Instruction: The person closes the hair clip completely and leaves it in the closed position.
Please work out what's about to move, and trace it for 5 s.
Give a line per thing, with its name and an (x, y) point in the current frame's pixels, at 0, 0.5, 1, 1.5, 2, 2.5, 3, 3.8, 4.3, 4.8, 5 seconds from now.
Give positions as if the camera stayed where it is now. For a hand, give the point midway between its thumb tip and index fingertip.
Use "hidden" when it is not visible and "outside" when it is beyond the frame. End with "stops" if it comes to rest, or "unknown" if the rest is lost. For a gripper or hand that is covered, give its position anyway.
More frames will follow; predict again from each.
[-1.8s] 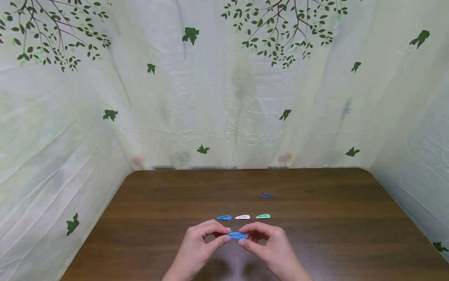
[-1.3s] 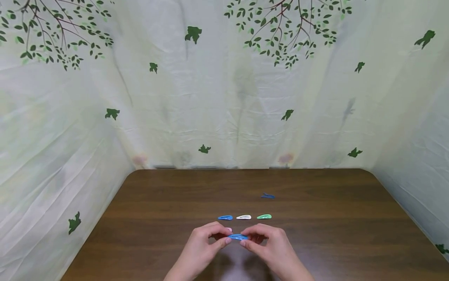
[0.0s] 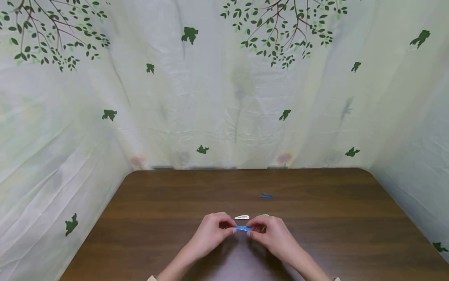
left hand: (231, 229) (230, 227) (231, 227) (231, 227) (230, 228) (230, 229) (230, 229) (232, 212) (234, 205) (238, 200) (239, 198)
right hand: (240, 232) (240, 228) (241, 229) (242, 229) (241, 229) (241, 229) (242, 228) (249, 220) (259, 211) (264, 199) (265, 197)

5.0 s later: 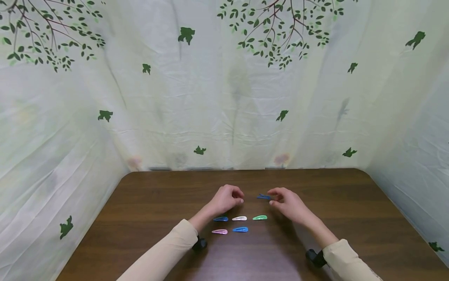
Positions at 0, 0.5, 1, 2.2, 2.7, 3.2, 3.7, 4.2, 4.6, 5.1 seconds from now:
blue snap hair clip: (265, 197) (265, 197) (264, 197) (264, 196) (264, 197) (262, 196) (257, 198) (253, 202) (251, 211) (249, 223)
left hand: (237, 199) (241, 199) (244, 198) (245, 198) (244, 198) (239, 197) (233, 201) (230, 203) (227, 212) (227, 224)
right hand: (262, 197) (262, 197) (260, 197) (261, 196) (260, 197) (258, 196) (254, 199) (249, 203) (247, 211) (247, 223)

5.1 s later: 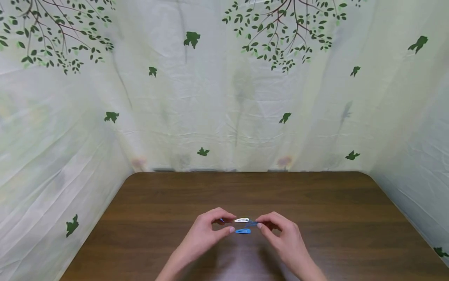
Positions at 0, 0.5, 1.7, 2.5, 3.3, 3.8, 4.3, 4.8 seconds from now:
blue snap hair clip: (253, 223) (250, 230) (242, 235) (241, 235) (240, 238) (242, 237) (245, 238) (256, 237)
left hand: (230, 224) (229, 233) (233, 239) (230, 237) (229, 238) (231, 237) (234, 239) (244, 237)
right hand: (250, 223) (249, 231) (242, 236) (240, 237) (240, 237) (239, 239) (242, 241) (253, 239)

